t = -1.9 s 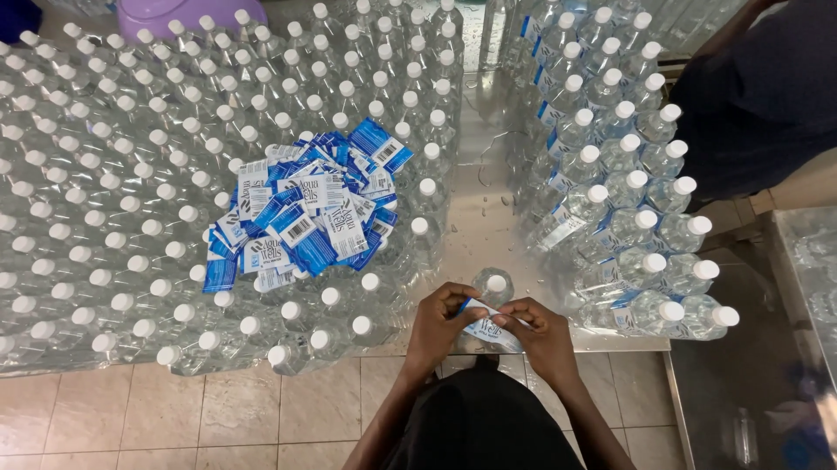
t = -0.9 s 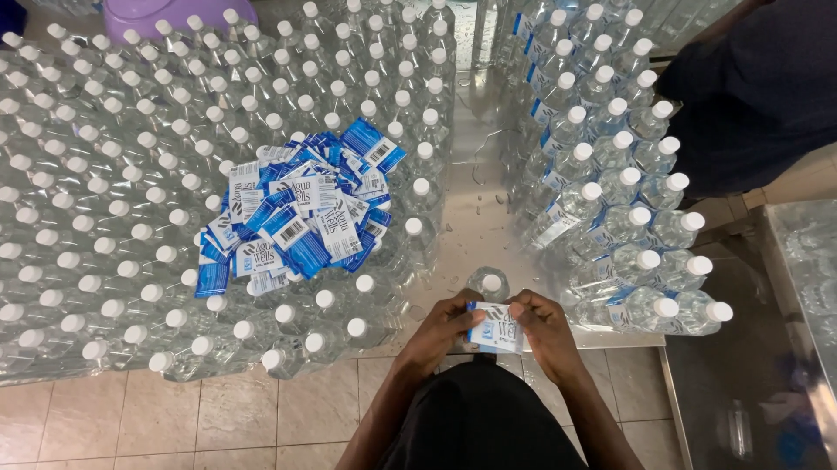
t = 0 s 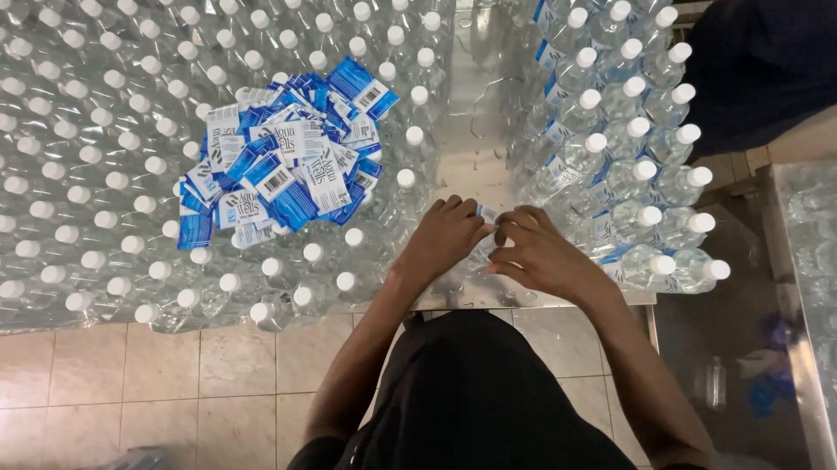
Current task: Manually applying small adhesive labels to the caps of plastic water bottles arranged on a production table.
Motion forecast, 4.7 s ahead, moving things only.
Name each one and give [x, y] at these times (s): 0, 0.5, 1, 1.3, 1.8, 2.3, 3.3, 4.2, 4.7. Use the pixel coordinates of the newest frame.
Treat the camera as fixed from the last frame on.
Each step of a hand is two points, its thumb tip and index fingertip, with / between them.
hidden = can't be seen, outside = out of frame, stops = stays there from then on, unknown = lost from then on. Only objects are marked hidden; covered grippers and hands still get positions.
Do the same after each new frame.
blue and white sleeve label: [488, 218] [478, 239] [470, 237] [469, 233] [486, 227] [482, 223] [484, 253] [476, 269] [469, 276]
left hand: [493, 227]/[473, 230] [472, 247]/[494, 219] [465, 241]/[476, 210] [463, 239]/[473, 212] [473, 232]/[480, 220] [466, 242]/[466, 219] [461, 248]/[468, 220] [450, 252]/[458, 231] [451, 244]/[456, 244]
right hand: [487, 271]/[499, 264] [487, 287]/[481, 265] [506, 245]/[506, 236] [498, 250]/[498, 238] [509, 241]/[509, 217] [498, 254]/[503, 222] [504, 257]/[502, 231] [489, 269]/[510, 232] [453, 270]/[489, 239]

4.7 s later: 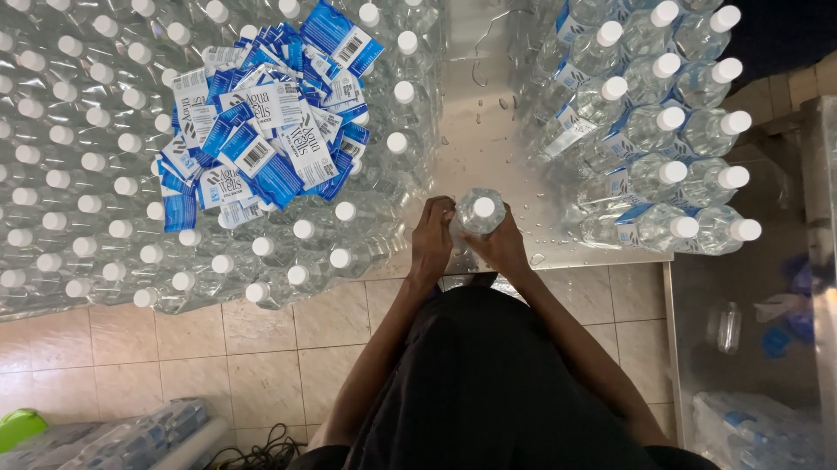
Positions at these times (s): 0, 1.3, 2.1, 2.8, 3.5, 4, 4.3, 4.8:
clear water bottle with white cap: [477, 218] [587, 167] stops
blue and white sleeve label: [468, 244] [568, 183] stops
clear water bottle with white cap: [399, 168] [406, 174] [492, 203] stops
blue and white sleeve label: [309, 151] [309, 151] [318, 144] [452, 217] [467, 242] [476, 258] [487, 266] [475, 244]
left hand: [450, 209]/[456, 208] [352, 247]/[363, 231] [324, 179]/[330, 156] [422, 215]/[439, 175] [466, 216]/[493, 242] [462, 191]/[480, 231] [482, 231]/[477, 216] [476, 241]/[460, 213]
right hand: [455, 234]/[493, 199] [406, 201]/[436, 157] [470, 230]/[516, 191] [450, 222]/[468, 188] [455, 240]/[478, 259] [481, 257]/[493, 230] [492, 240]/[497, 225] [479, 252]/[486, 218]

